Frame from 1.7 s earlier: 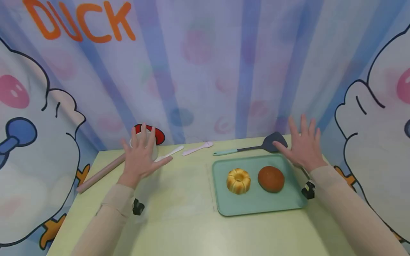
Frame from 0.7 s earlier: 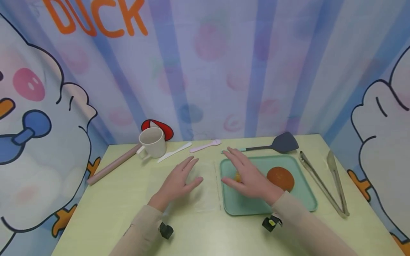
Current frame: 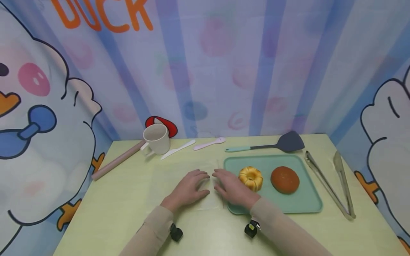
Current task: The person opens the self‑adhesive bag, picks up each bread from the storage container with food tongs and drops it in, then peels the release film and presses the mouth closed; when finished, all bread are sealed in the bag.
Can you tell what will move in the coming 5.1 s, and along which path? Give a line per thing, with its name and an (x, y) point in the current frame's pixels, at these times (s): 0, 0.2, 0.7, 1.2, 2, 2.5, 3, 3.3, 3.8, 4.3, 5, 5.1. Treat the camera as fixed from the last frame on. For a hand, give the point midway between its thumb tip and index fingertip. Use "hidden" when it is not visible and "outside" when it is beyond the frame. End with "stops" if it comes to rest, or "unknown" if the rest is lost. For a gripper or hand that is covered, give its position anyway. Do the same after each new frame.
left hand: (209, 179) (209, 179) (210, 179) (205, 177) (202, 176) (201, 177) (198, 172) (194, 169) (190, 168) stops
right hand: (212, 176) (213, 180) (214, 181) (214, 181) (213, 181) (213, 181) (213, 181) (212, 182) (213, 177) (236, 167) (297, 165) (304, 166)

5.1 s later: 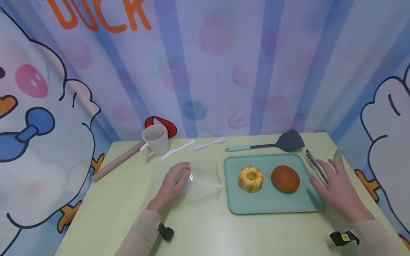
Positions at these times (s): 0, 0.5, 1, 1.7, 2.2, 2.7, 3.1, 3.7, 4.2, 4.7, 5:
metal food tongs: (324, 173) (334, 180) (336, 181) (334, 174) (320, 184) (313, 190) (308, 192) (307, 190) (296, 178) (268, 175) (256, 175)
round brown bun: (285, 179) (285, 179) (285, 179) (285, 179) (285, 179) (285, 179) (285, 178) (284, 176) (271, 163) (243, 164) (231, 167)
right hand: (304, 165) (325, 170) (330, 173) (325, 171) (314, 177) (309, 182) (305, 185) (305, 183) (294, 174) (268, 170) (256, 171)

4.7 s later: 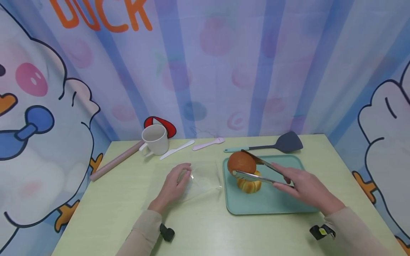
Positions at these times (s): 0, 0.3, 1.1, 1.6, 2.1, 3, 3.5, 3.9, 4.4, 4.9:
metal food tongs: (267, 173) (254, 174) (239, 180) (235, 178) (228, 179) (221, 179) (214, 179) (210, 180) (206, 181) (213, 179)
round brown bun: (242, 164) (229, 167) (216, 179) (213, 179) (207, 180) (204, 179) (201, 180) (195, 181) (193, 181) (191, 182)
left hand: (191, 168) (192, 168) (192, 168) (193, 170) (196, 171) (200, 172) (201, 172) (200, 171) (199, 171) (194, 168)
right hand: (266, 171) (254, 172) (241, 177) (236, 175) (228, 175) (221, 176) (215, 176) (211, 176) (208, 178) (214, 176)

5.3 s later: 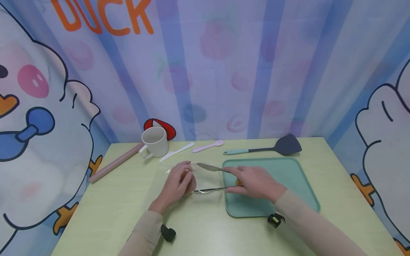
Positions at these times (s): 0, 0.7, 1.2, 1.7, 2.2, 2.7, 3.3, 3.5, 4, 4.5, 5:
metal food tongs: (224, 180) (255, 176) (273, 181) (279, 188) (275, 187) (272, 183) (253, 174) (249, 174) (246, 182) (241, 185) (235, 182)
golden ridged ring-shaped bread: (240, 182) (240, 182) (240, 182) (240, 182) (249, 182) (247, 178) (227, 168) (222, 168) (219, 177) (217, 184) (210, 182)
right hand: (223, 176) (253, 173) (272, 178) (276, 184) (271, 185) (269, 181) (252, 173) (248, 173) (246, 179) (241, 181) (234, 179)

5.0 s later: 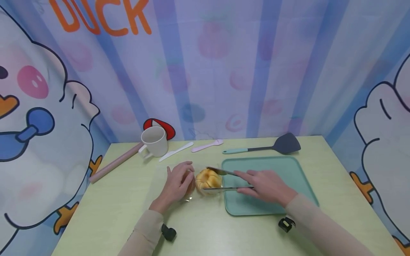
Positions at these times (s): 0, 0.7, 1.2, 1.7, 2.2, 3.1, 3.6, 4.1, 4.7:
metal food tongs: (234, 181) (231, 182) (235, 183) (236, 182) (232, 182) (250, 178) (286, 163) (322, 168) (327, 177)
right hand: (233, 178) (230, 178) (233, 179) (234, 179) (232, 179) (248, 175) (282, 162) (315, 166) (321, 174)

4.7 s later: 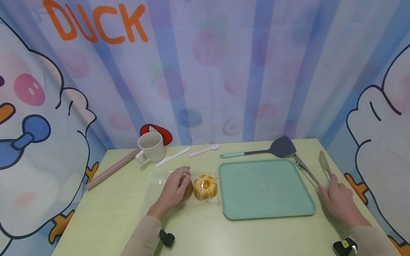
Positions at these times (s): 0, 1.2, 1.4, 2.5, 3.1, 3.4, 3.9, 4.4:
right hand: (317, 176) (288, 162) (265, 164) (209, 190) (206, 194) (207, 195) (208, 196) (211, 192)

